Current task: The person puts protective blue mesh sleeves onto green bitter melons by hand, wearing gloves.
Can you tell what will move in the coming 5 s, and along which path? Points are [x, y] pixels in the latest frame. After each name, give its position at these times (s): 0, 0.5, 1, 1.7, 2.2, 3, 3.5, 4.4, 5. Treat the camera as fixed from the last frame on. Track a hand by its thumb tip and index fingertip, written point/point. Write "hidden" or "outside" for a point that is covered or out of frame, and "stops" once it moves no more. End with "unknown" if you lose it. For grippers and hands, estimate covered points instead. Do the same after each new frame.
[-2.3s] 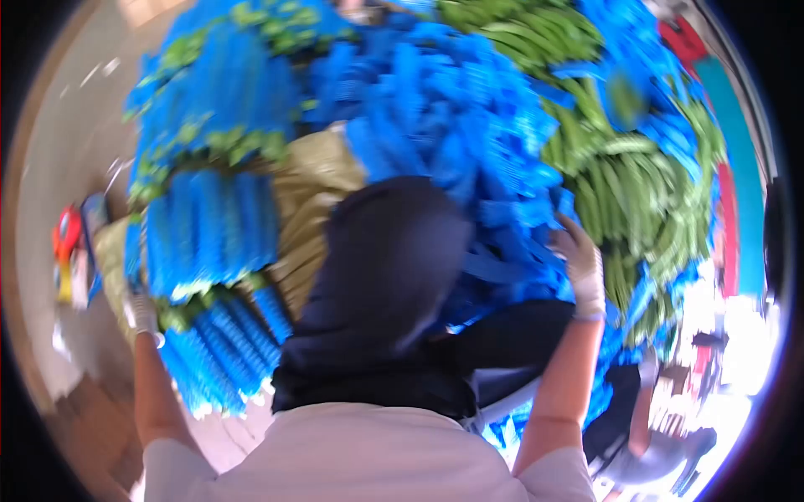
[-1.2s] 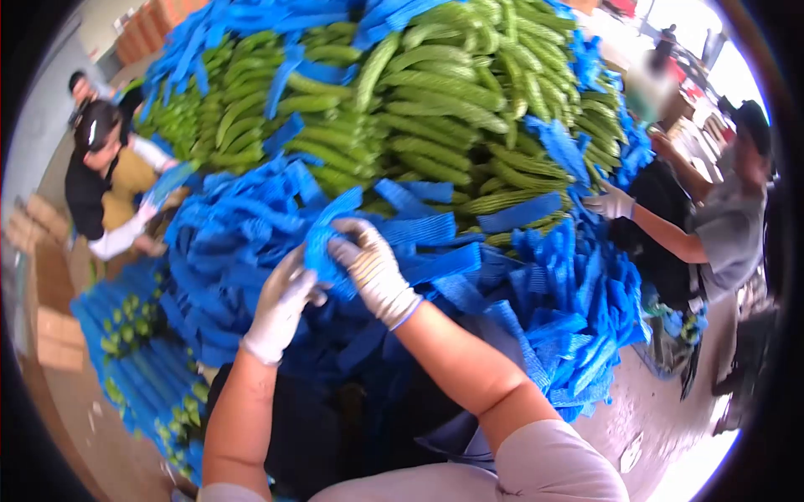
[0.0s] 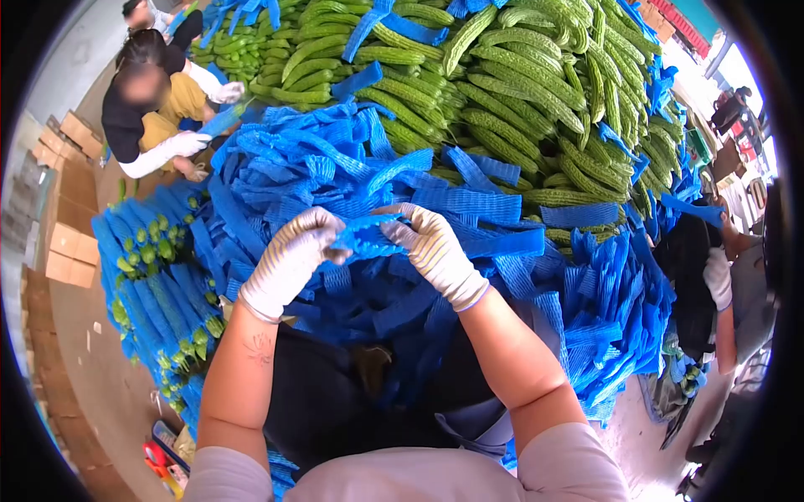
blue mesh sleeve: [372, 223] [378, 193] [392, 185] [360, 208] [359, 202] [330, 209] [316, 233] [318, 256] [315, 247]
left hand: [330, 231]/[338, 235] [361, 241]/[361, 226] [361, 228]/[364, 213] [316, 214]/[329, 216] [314, 207]/[326, 192] [333, 237]/[348, 212] [346, 234]/[358, 198] [361, 239]/[361, 202] [352, 221]/[365, 192]
right hand: [381, 233]/[372, 222] [376, 222]/[379, 211] [382, 214]/[386, 210] [359, 260]/[355, 247] [367, 235]/[364, 228] [338, 289]/[334, 276] [313, 319]/[287, 307] [529, 163]/[535, 158] [552, 162]/[554, 156]

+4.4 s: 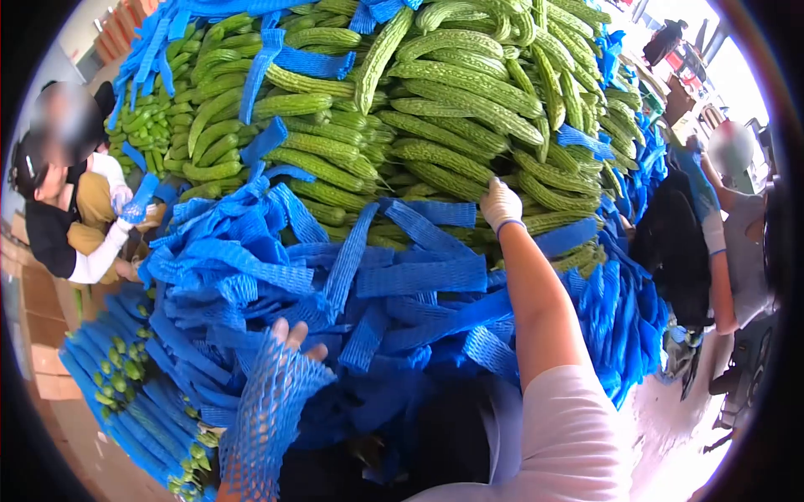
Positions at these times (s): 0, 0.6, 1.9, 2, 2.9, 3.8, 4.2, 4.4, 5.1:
blue mesh sleeve: [270, 408] [261, 418] [302, 368] [263, 406] outside outside hidden hidden hidden
green bitter melon: [446, 179] [464, 215] [280, 422] [262, 409] outside outside hidden hidden hidden
blue mesh sleeve: hidden hidden hidden hidden hidden hidden [277, 349] [240, 406] [316, 377]
left hand: [308, 377]/[294, 333] [290, 372]/[291, 347] [257, 478]/[250, 425] [276, 485]/[244, 429] outside outside outside/[173, 490] [258, 483]/[208, 450] [294, 386]/[292, 360]
right hand: [484, 194]/[490, 185] [521, 225]/[521, 206] [357, 290]/[369, 275] [343, 308]/[369, 271] [292, 438]/[280, 394] [336, 433]/[329, 408] [314, 389]/[303, 354] [254, 423]/[251, 385] [340, 380]/[327, 346]

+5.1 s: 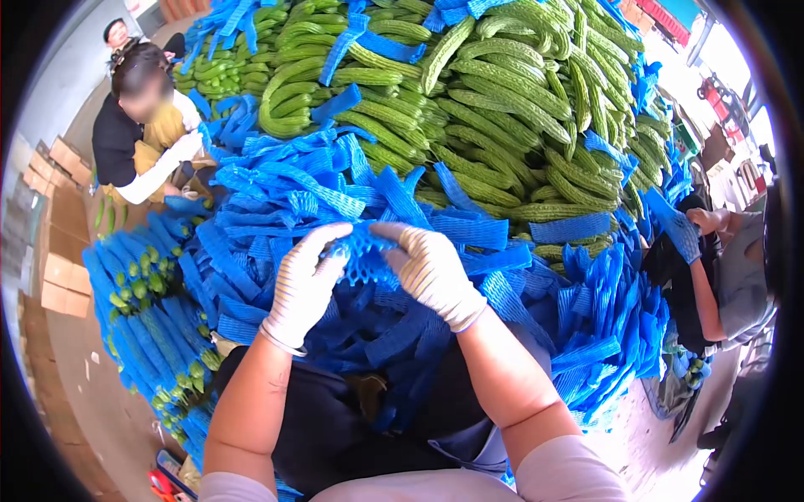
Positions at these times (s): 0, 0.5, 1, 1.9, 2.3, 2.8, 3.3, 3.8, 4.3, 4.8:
blue mesh sleeve: [362, 251] [375, 242] [350, 249] [305, 313] [322, 306] [312, 301] [269, 332] [254, 350] [282, 318] [291, 318]
green bitter melon: hidden hidden hidden [479, 170] [479, 170] [482, 173] [422, 294] [390, 282] [349, 215] [330, 262]
left hand: [341, 257]/[347, 233] [378, 290]/[386, 261] [327, 270]/[333, 253] [348, 273]/[341, 236] [356, 284]/[358, 245] [357, 279]/[352, 234] [335, 309]/[333, 251] [325, 335]/[311, 276] [301, 256]/[299, 231] [324, 272]/[329, 261]
right hand: [383, 253]/[378, 227] [374, 242]/[375, 234] [339, 299]/[332, 288] [433, 223]/[429, 215] [498, 191]/[512, 172] [501, 192]/[518, 186] [505, 313]/[507, 258] [470, 295]/[465, 236] [314, 283]/[337, 228] [325, 285]/[326, 269]

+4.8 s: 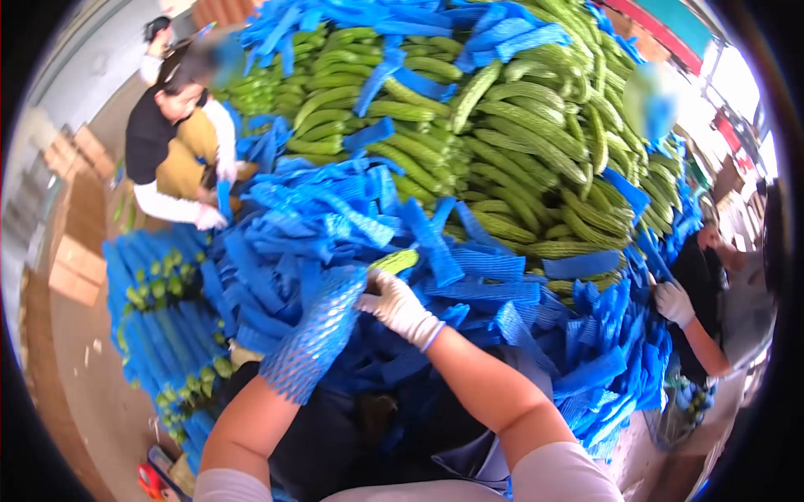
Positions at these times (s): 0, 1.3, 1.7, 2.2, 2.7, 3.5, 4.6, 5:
blue mesh sleeve: [317, 333] [361, 287] [132, 427] [192, 472] [199, 466] hidden hidden hidden
green bitter melon: [358, 284] [364, 295] [139, 433] [192, 472] [199, 466] hidden hidden hidden
blue mesh sleeve: hidden hidden hidden hidden hidden [305, 315] [355, 285] [393, 277]
left hand: [352, 293]/[357, 283] [319, 309]/[339, 292] [133, 431]/[144, 423] [203, 484]/[187, 479] [191, 463]/[185, 459] [309, 352]/[300, 324] [390, 322]/[400, 305] [334, 283]/[351, 269]
right hand: [354, 304]/[356, 290] [364, 338]/[368, 268] [389, 294]/[383, 268] [406, 302]/[408, 285] [354, 351]/[358, 333] [332, 317]/[327, 289] [386, 288]/[387, 276] [358, 329]/[361, 322]

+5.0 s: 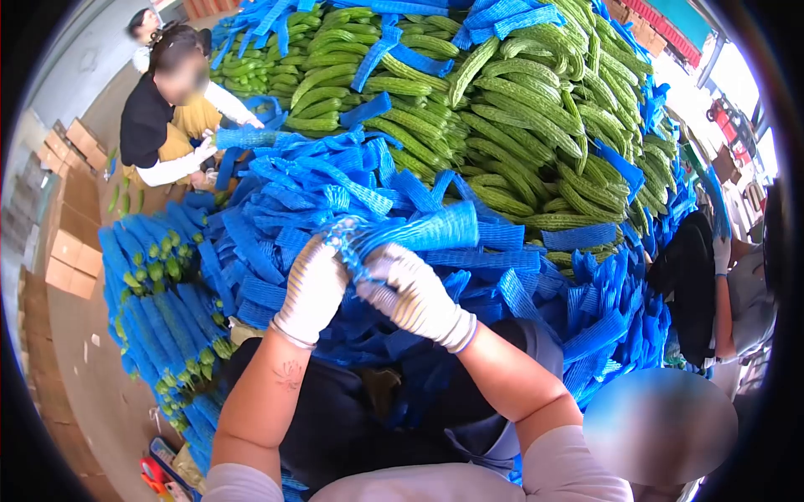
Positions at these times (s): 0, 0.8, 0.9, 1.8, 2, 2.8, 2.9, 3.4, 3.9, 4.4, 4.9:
blue mesh sleeve: [400, 236] [346, 268] [344, 273] [339, 288] [367, 301] [345, 309] [346, 310] [345, 305] [380, 291] [383, 246] [381, 231]
green bitter melon: hidden hidden hidden [546, 206] [503, 211] [380, 233] [375, 232] [373, 239] [397, 273] [393, 238] [398, 217]
left hand: [340, 243]/[357, 229] [362, 239]/[370, 217] [368, 235]/[376, 218] [393, 260]/[390, 235] [420, 276]/[422, 260] [376, 258]/[387, 240] [375, 255]/[378, 235] [366, 246]/[375, 226] [367, 304]/[389, 279] [313, 288]/[344, 266] [275, 281]/[325, 255]
right hand: [365, 289]/[368, 282] [348, 369]/[344, 359] [351, 376]/[346, 363] [552, 220]/[552, 198] [508, 230]/[497, 205] [400, 255]/[402, 230] [399, 250]/[398, 233] [393, 254]/[389, 250] [417, 217]/[415, 218] [444, 203]/[427, 205] [416, 245]/[409, 236]

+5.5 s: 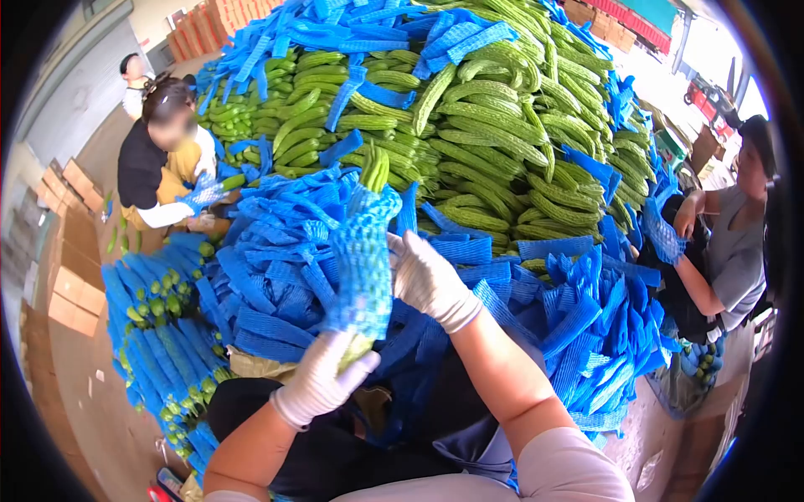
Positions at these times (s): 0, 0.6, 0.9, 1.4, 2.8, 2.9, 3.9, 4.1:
blue mesh sleeve: [364, 264] [342, 310] [320, 319] [323, 339] outside outside hidden hidden
green bitter melon: [366, 255] [328, 288] [315, 301] [323, 315] outside outside hidden hidden
blue mesh sleeve: hidden hidden hidden hidden hidden hidden [340, 261] [365, 242]
left hand: [377, 363]/[371, 311] [311, 295]/[311, 277] [243, 269]/[244, 259] [316, 291]/[330, 275] outside outside [342, 288]/[342, 272] [332, 257]/[336, 255]
right hand: [403, 238]/[375, 235] [337, 334]/[333, 275] [340, 347]/[319, 296] [347, 285]/[342, 273] [393, 280]/[393, 266] [392, 287]/[391, 272] [366, 296]/[360, 273] [348, 304]/[337, 285]

